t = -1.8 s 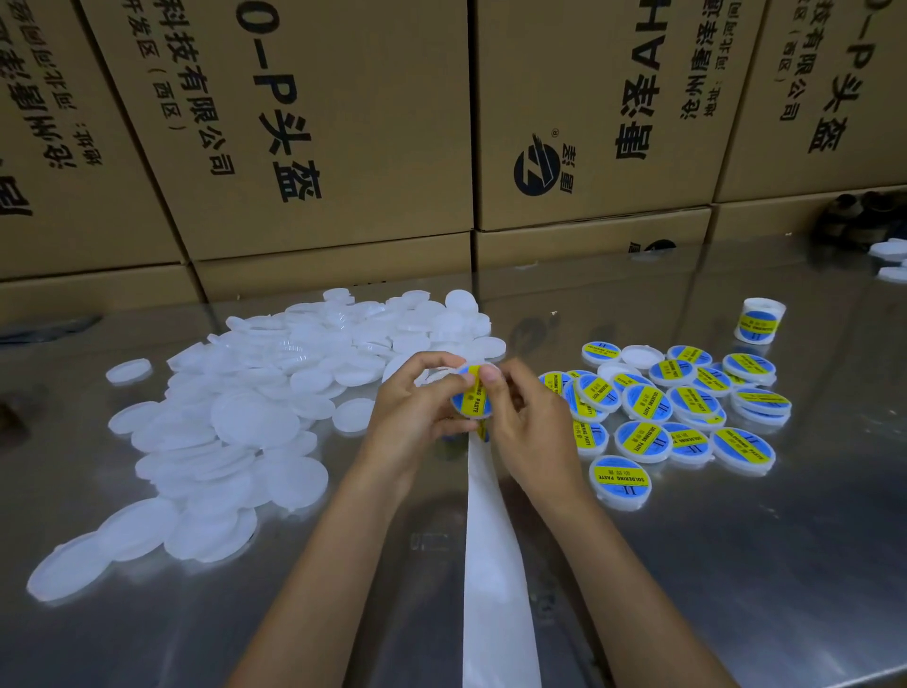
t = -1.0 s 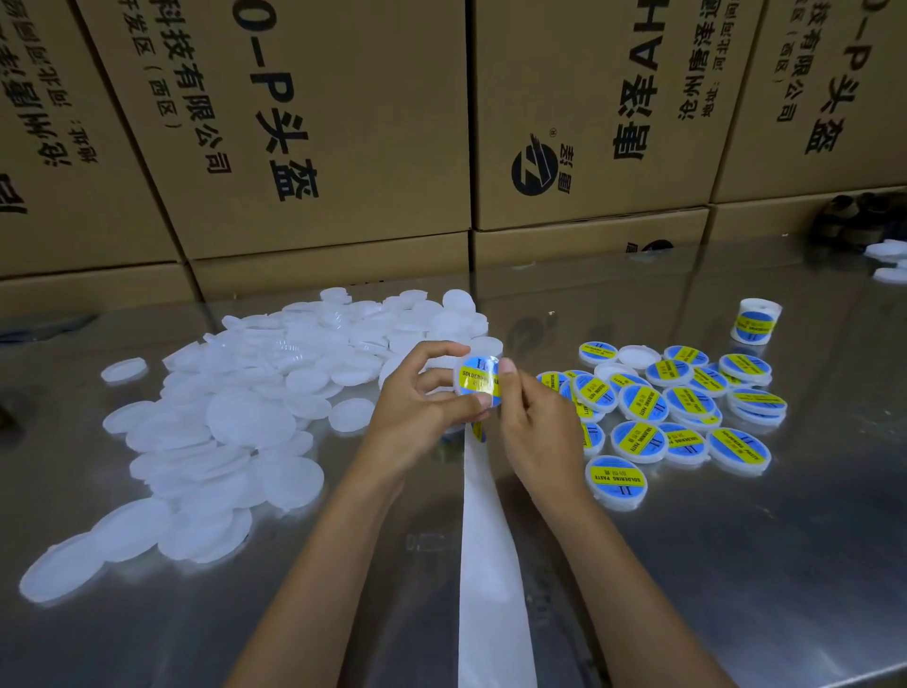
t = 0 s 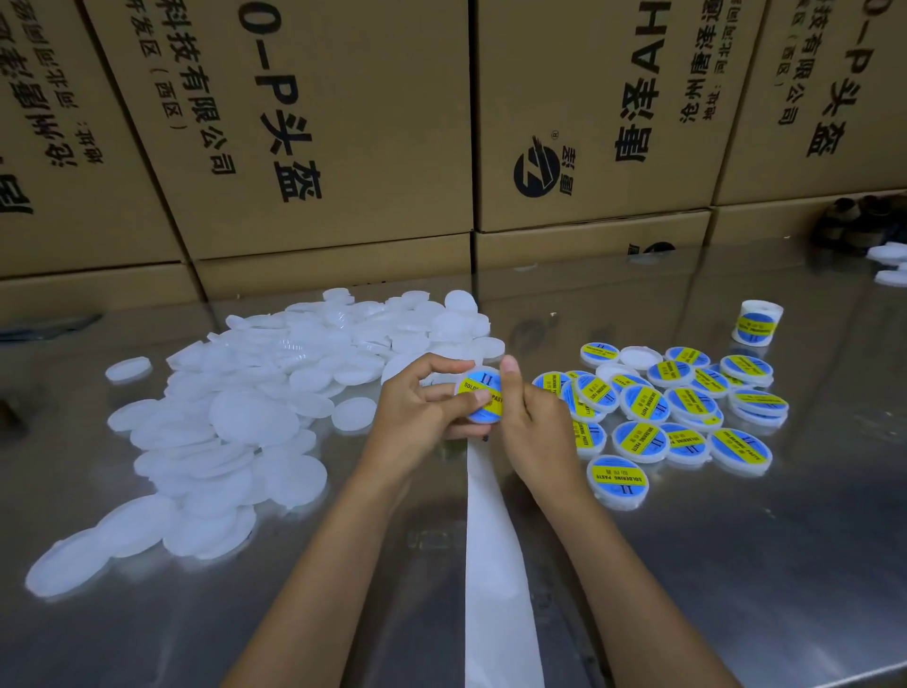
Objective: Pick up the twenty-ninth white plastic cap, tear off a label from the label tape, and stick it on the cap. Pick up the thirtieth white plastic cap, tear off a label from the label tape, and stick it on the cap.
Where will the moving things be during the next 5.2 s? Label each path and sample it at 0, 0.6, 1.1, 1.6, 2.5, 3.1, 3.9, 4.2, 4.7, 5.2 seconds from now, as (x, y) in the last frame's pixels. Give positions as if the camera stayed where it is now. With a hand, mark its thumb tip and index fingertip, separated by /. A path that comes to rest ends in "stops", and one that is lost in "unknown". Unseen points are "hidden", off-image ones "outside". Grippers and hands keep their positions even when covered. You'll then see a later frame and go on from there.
white plastic cap with label: (482, 394) (480, 394) (471, 391) (472, 383) (516, 369) (560, 392) (618, 423) stops
white plastic cap: (354, 413) (354, 413) (354, 413) (354, 413) (358, 411) (361, 410) (453, 372) (442, 381) (422, 400) (434, 397)
label tape roll with white backing strip: (485, 489) (485, 489) (485, 489) (485, 489) (485, 489) (485, 489) (485, 489) (485, 489) (463, 490) (428, 492)
left hand: (485, 394)/(473, 372) (472, 372)/(475, 370) (487, 397)/(467, 368) (475, 386)/(474, 354) (390, 384)/(412, 364) (364, 423)/(367, 425) (430, 353)/(452, 359) (434, 355)/(450, 361) (411, 377)/(425, 364) (466, 394)/(458, 386)
right hand: (501, 360)/(489, 420) (501, 364)/(501, 431) (499, 354)/(469, 408) (487, 368)/(491, 418) (518, 369)/(503, 414) (541, 398)/(528, 388) (466, 377)/(468, 389) (460, 380)/(462, 395) (463, 434)/(471, 393) (461, 428)/(475, 415)

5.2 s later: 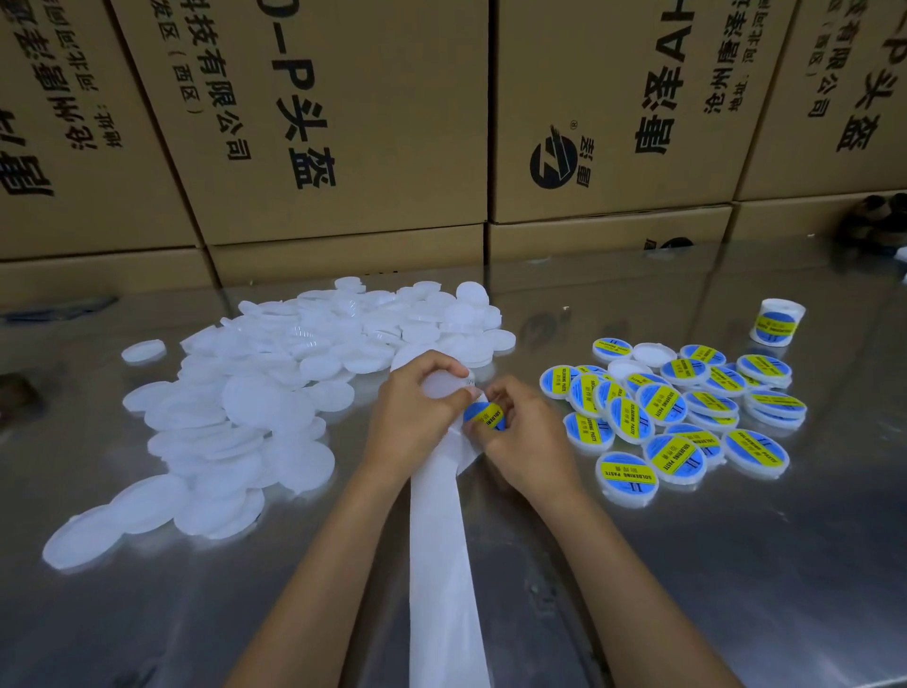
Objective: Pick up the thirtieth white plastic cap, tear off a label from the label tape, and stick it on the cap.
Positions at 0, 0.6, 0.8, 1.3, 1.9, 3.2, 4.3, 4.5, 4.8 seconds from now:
white plastic cap: (444, 387) (442, 386) (440, 385) (468, 369) (484, 378) (484, 381) (477, 388) (474, 389) (484, 389)
label tape roll with white backing strip: (435, 482) (447, 482) (454, 483) (476, 482) stops
round blue and yellow label: (485, 416) (474, 435) (490, 432) (488, 379) (491, 377) (484, 381) (477, 388) (475, 389) (484, 389)
left hand: (475, 385)/(468, 377) (466, 394)/(458, 378) (465, 396)/(458, 377) (438, 340)/(472, 338) (457, 348)/(488, 341) (461, 358)/(491, 348) (469, 352)/(467, 365) (459, 357)/(473, 357) (488, 396)/(491, 350)
right hand: (470, 419)/(484, 407) (478, 419)/(483, 427) (489, 416)/(491, 423) (478, 378)/(502, 362) (480, 379)/(505, 362) (479, 364)/(497, 403) (452, 390)/(460, 402) (465, 376)/(480, 419) (502, 358)/(507, 420)

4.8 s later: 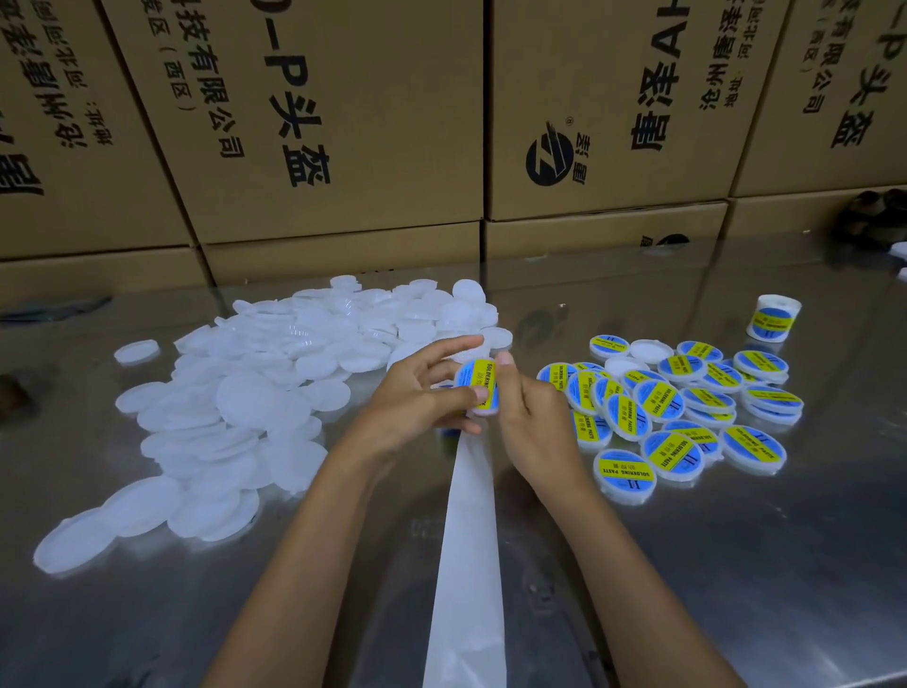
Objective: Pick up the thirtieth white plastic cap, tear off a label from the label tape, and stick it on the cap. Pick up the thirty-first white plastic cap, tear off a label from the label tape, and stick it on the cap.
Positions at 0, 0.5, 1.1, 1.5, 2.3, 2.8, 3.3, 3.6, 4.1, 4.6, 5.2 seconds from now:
white plastic cap: (480, 387) (464, 385) (485, 379) (464, 368) (457, 375) (466, 373) (484, 373) (495, 373) stops
white plastic cap: hidden hidden hidden hidden hidden hidden hidden hidden (346, 392) (440, 361) (430, 370)
round blue and yellow label: (480, 387) (464, 385) (485, 379) (464, 368) (457, 375) (466, 373) (484, 372) (495, 372) stops
left hand: (484, 394)/(487, 348) (457, 348)/(445, 366) (490, 398)/(487, 347) (471, 369)/(446, 354) (466, 350)/(440, 357) (442, 361)/(453, 352) (405, 369)/(430, 356) (354, 370)/(372, 355) (341, 404)/(349, 403) (414, 350)/(430, 349) (427, 354)/(433, 353)
right hand: (499, 356)/(504, 418) (449, 382)/(478, 411) (506, 358)/(507, 409) (467, 368)/(475, 408) (463, 375)/(473, 412) (479, 364)/(487, 419) (558, 383)/(539, 382) (543, 389)/(529, 379) (530, 391)/(511, 388) (469, 373)/(472, 368) (490, 392)/(490, 361)

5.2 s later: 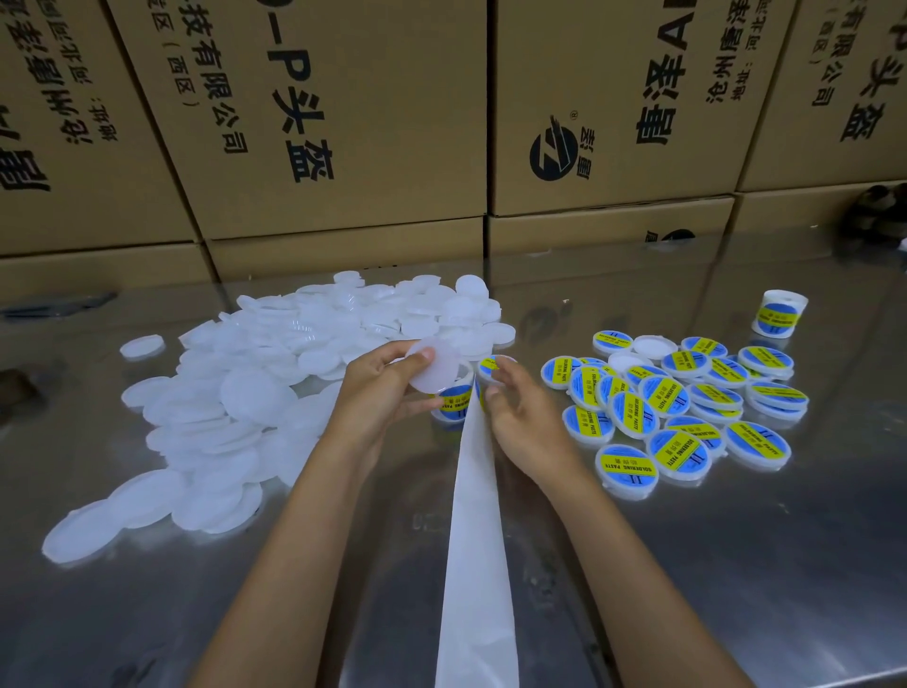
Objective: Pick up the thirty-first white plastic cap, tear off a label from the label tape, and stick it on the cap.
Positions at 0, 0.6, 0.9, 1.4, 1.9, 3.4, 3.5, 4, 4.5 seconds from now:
white plastic cap: (432, 365) (418, 358) (457, 364) (458, 367) (435, 363) (482, 364) (483, 364) (478, 357) (478, 357)
label tape roll with white backing strip: (476, 479) (446, 479) (422, 479) (428, 480) (457, 479) stops
round blue and yellow label: hidden (478, 406) (481, 412) (470, 417) (488, 406) (489, 364) (489, 364) (481, 356) (478, 357)
left hand: (430, 349)/(435, 348) (412, 342)/(418, 339) (453, 351)/(458, 357) (454, 350)/(452, 359) (431, 351)/(432, 359) (464, 343)/(492, 328) (466, 348)/(493, 327) (459, 355)/(482, 320) (456, 348)/(479, 325)
right hand: (493, 387)/(492, 356) (466, 420)/(477, 381) (464, 420)/(478, 401) (442, 422)/(483, 409) (484, 385)/(493, 403) (480, 367)/(504, 363) (479, 365)/(506, 364) (474, 359)/(499, 352) (467, 359)/(501, 389)

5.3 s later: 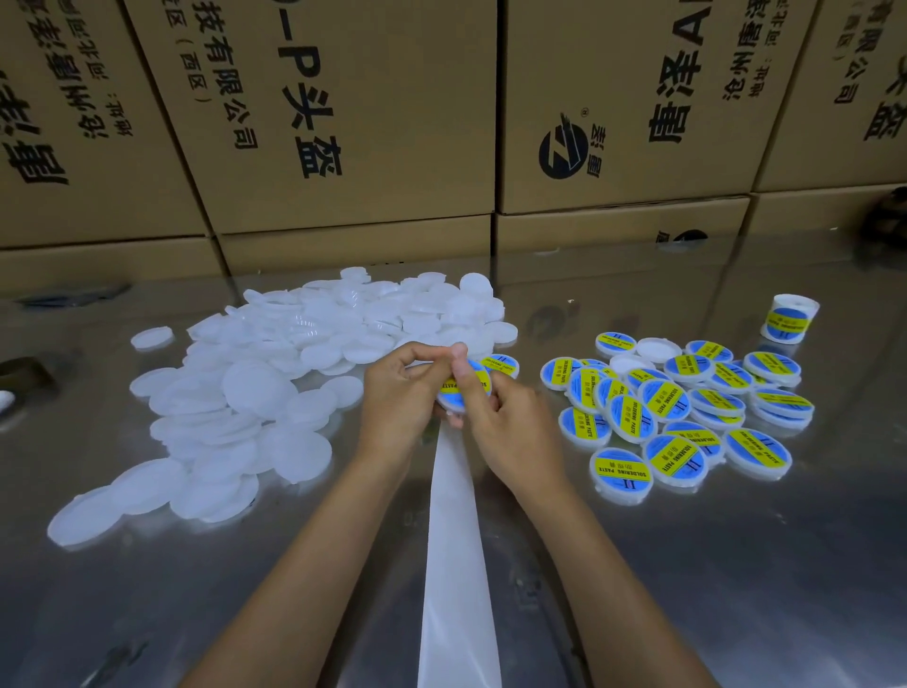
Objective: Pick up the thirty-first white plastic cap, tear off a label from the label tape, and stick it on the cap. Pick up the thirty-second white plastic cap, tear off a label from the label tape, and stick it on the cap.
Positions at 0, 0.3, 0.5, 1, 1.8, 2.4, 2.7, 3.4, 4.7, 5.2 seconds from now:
white plastic cap: (463, 386) (482, 381) (479, 378) (459, 376) (473, 373) (481, 377) (464, 386) (476, 378) (507, 388) (507, 388)
white plastic cap: (340, 392) (340, 392) (340, 392) (340, 392) (340, 392) (340, 392) (340, 392) (340, 392) (342, 381) (390, 365)
round blue and yellow label: (463, 386) (481, 381) (479, 379) (459, 377) (474, 373) (482, 377) (465, 386) (476, 378) (506, 388) (506, 388)
left hand: (460, 346)/(459, 363) (483, 377)/(482, 353) (488, 390)/(484, 353) (449, 340)/(449, 364) (480, 390)/(478, 343) (487, 394)/(493, 348) (480, 378)/(475, 357) (475, 387)/(484, 346) (343, 364)/(351, 377) (443, 364)/(480, 332)
right hand: (461, 363)/(488, 419) (504, 356)/(495, 412) (503, 352)/(482, 401) (467, 364)/(476, 409) (497, 347)/(470, 386) (511, 352)/(504, 412) (497, 348)/(468, 394) (502, 355)/(482, 403) (499, 383)/(492, 385) (511, 334)/(466, 358)

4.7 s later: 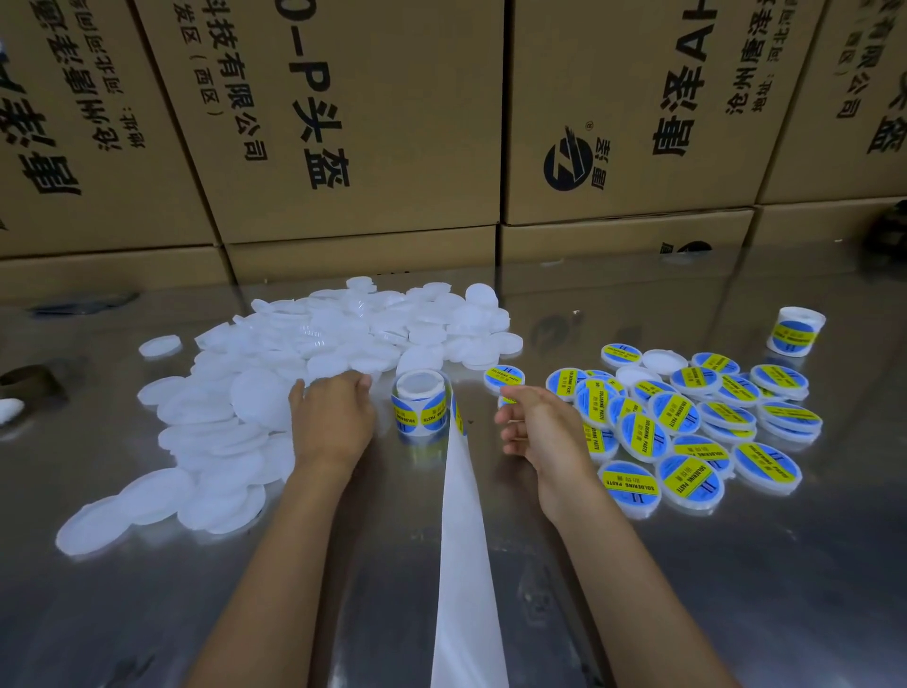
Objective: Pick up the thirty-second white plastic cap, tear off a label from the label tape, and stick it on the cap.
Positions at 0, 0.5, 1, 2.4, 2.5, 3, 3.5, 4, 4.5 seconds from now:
white plastic cap: (349, 392) (396, 377) (460, 358) (422, 393) (421, 394) (423, 393) (409, 387) (463, 377) (479, 382)
label tape roll with white backing strip: (461, 488) (461, 488) (461, 488) (425, 489) (426, 490) (420, 490) (451, 488) (470, 485) (470, 485)
round blue and yellow label: hidden hidden hidden (467, 424) (467, 424) (452, 438) (478, 410) (485, 381) (487, 385)
left hand: (351, 375)/(358, 387) (450, 376)/(488, 345) (453, 359)/(460, 331) (470, 390)/(448, 394) (469, 394)/(448, 394) (460, 399)/(447, 393) (445, 384)/(434, 383) (449, 370)/(475, 341) (463, 366)/(494, 345)
right hand: (506, 396)/(499, 397) (519, 347)/(474, 370) (493, 366)/(469, 386) (460, 434)/(474, 418) (461, 434)/(474, 423) (457, 432)/(463, 426) (481, 411)/(490, 402) (480, 385)/(499, 367) (479, 385)/(502, 369)

